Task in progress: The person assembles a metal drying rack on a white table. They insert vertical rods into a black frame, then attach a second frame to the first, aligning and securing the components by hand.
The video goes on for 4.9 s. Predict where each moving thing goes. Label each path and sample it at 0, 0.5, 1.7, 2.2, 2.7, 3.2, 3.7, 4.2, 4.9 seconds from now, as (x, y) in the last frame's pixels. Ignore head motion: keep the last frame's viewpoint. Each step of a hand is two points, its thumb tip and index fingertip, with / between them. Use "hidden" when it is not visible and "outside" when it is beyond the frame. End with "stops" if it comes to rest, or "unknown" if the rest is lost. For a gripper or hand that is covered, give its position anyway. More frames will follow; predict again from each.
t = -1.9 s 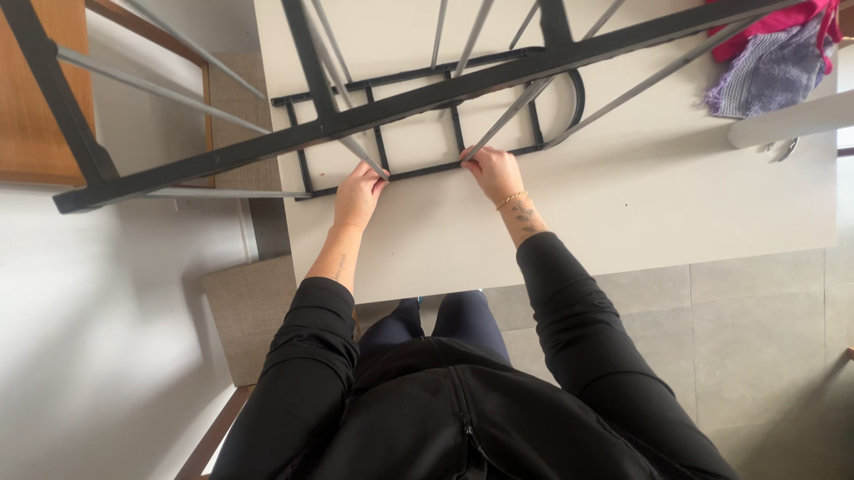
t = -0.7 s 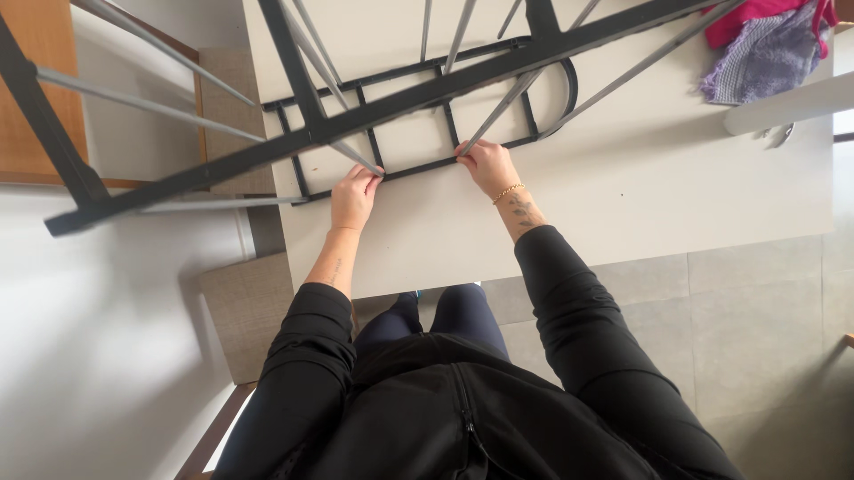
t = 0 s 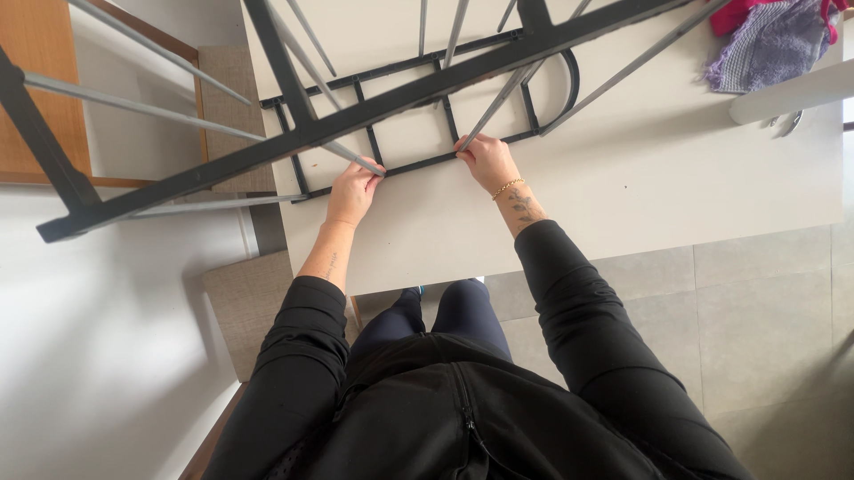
black metal rack with grey rods: (404, 101) (430, 84) (421, 100) (409, 122) (409, 136) (419, 131) (428, 120) (417, 105) (416, 100)
left hand: (381, 175)/(382, 173) (397, 188)/(385, 182) (531, 152)/(534, 143) (531, 111)/(522, 98) (527, 49)/(523, 34) (535, 39)/(532, 32) (538, 164)/(544, 150) (540, 160)/(540, 153) (539, 157)/(541, 152)
right hand: (459, 152)/(458, 148) (519, 162)/(522, 151) (555, 129)/(561, 125) (573, 147)/(561, 136) (567, 158)/(565, 150) (562, 161)/(563, 147) (560, 146)/(558, 140) stops

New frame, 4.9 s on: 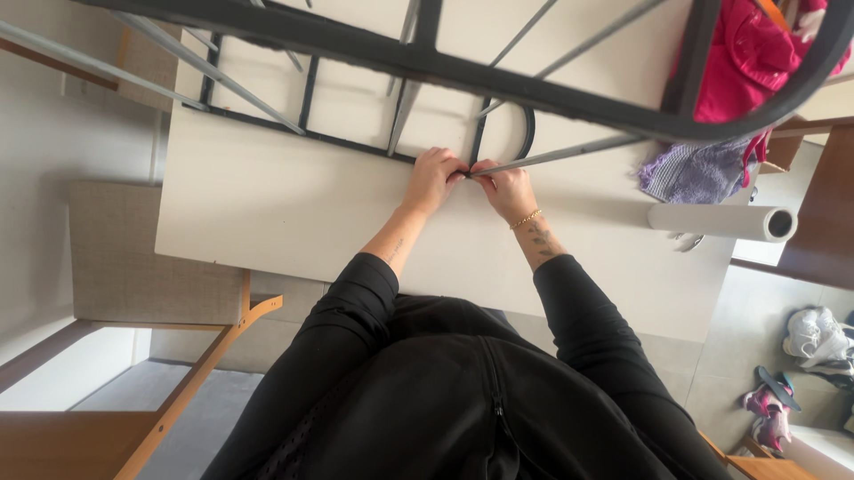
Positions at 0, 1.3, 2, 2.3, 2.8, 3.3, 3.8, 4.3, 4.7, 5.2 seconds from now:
black metal rack with grey rods: (358, 67) (428, 116) (434, 103) (399, 55) (408, 71) (426, 74) (424, 61) (433, 67) stops
left hand: (462, 174)/(463, 169) (344, 179)/(345, 157) (393, 271)/(397, 264) (316, 207)/(314, 199) (401, 151)/(402, 148) (408, 87)/(404, 77) (401, 78)/(400, 71) (397, 83)/(395, 78) (398, 84)/(397, 72) (398, 90)/(397, 81)
right hand: (477, 173)/(476, 167) (420, 304)/(403, 285) (577, 137)/(589, 113) (651, 69)/(658, 53) (507, 61)/(502, 53) (472, 45)/(473, 40) (476, 50)/(470, 42) (471, 50)/(469, 45) (472, 44)/(469, 36) (471, 43)/(470, 38)

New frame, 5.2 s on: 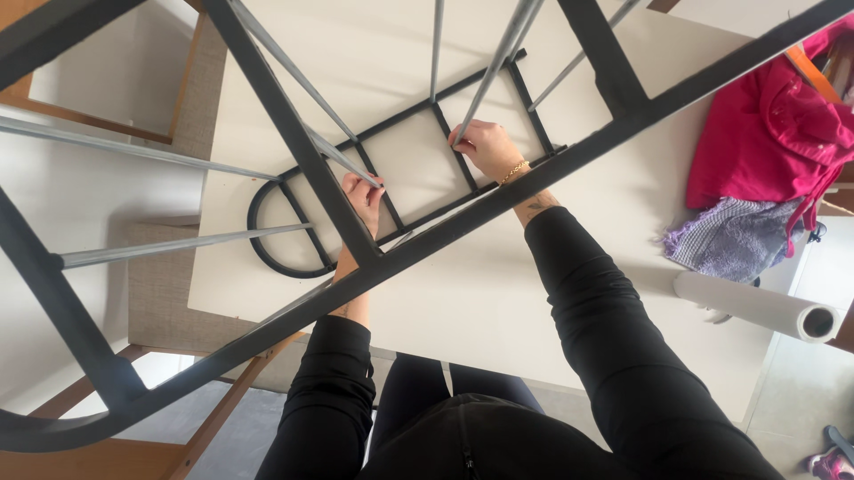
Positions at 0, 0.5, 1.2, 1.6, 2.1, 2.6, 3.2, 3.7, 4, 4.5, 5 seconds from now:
left hand: (381, 186)/(379, 180) (387, 189)/(384, 181) (381, 169)/(376, 163) (382, 165)/(375, 161) (380, 164)/(375, 159) (378, 161)/(372, 157) (378, 159)/(373, 155) stops
right hand: (455, 143)/(453, 138) (467, 158)/(464, 155) (462, 174)/(463, 166) (464, 180)/(466, 172) (462, 179)/(463, 173) (463, 177)/(465, 170) (462, 177)/(464, 170) (464, 183)/(465, 174) (534, 198)/(544, 198) (550, 190)/(557, 187) (549, 184)/(557, 183)

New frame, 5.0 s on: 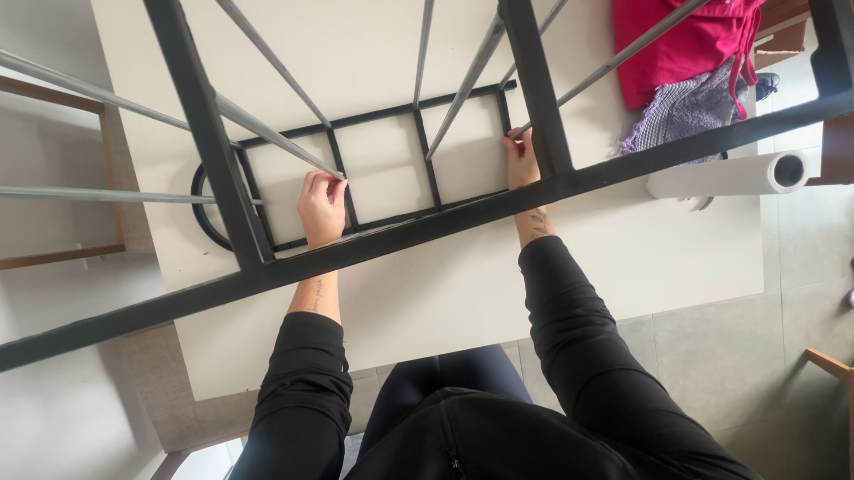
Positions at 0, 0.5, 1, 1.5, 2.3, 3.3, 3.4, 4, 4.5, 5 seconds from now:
left hand: (343, 181)/(338, 178) (346, 183)/(339, 178) (366, 237)/(361, 226) (366, 235)/(362, 228) (367, 236)/(363, 227) (257, 234)/(243, 231) (259, 226)/(245, 213) (255, 209)/(252, 205) (261, 204)/(256, 197) (263, 205)/(261, 201)
right hand: (504, 138)/(510, 134) (506, 160)/(521, 142) (448, 213)/(450, 209) (448, 208)/(447, 205) (446, 215)/(447, 206) (357, 300)/(339, 288) (337, 292)/(312, 272) (311, 275)/(288, 242) stops

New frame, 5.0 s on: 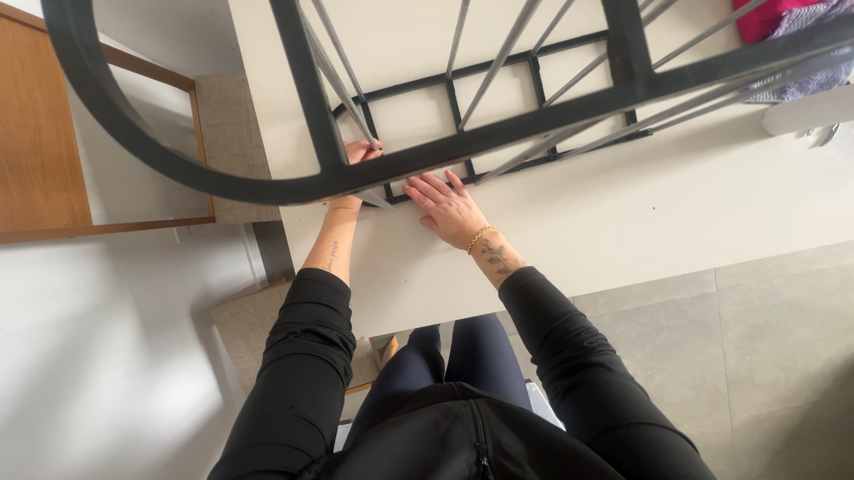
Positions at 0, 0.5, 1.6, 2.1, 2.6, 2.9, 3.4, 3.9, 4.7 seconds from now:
left hand: (377, 152)/(377, 147) (381, 150)/(381, 148) (366, 151)/(362, 142) (362, 152)/(363, 144) (364, 150)/(368, 147) (369, 150)/(375, 147) (378, 153)/(379, 144) (379, 153)/(379, 145) (346, 130)/(343, 114)
right hand: (422, 222)/(406, 186) (422, 222)/(406, 186) (409, 223)/(398, 193) (389, 214)/(391, 207) (387, 209)/(392, 202) (387, 208)/(391, 203) (388, 206)/(392, 198) (390, 209)/(395, 197) (403, 194)/(392, 176)

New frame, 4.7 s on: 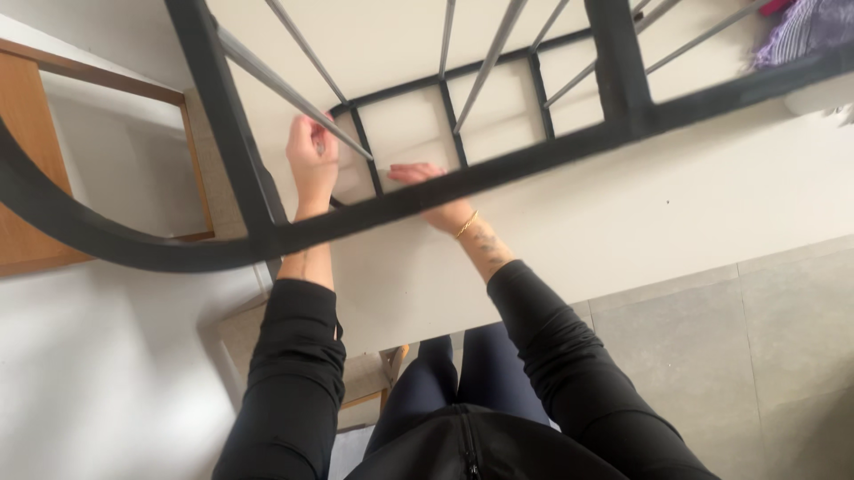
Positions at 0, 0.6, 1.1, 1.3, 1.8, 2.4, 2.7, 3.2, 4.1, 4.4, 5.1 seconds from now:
left hand: (342, 129)/(338, 113) (347, 93)/(347, 86) (348, 94)/(347, 86) (346, 91)/(345, 84) (348, 94)/(346, 86) (366, 160)/(365, 138) (368, 149)/(369, 143) (372, 151)/(372, 143) (387, 214)/(380, 196) (383, 200)/(383, 194) (387, 202)/(385, 193)

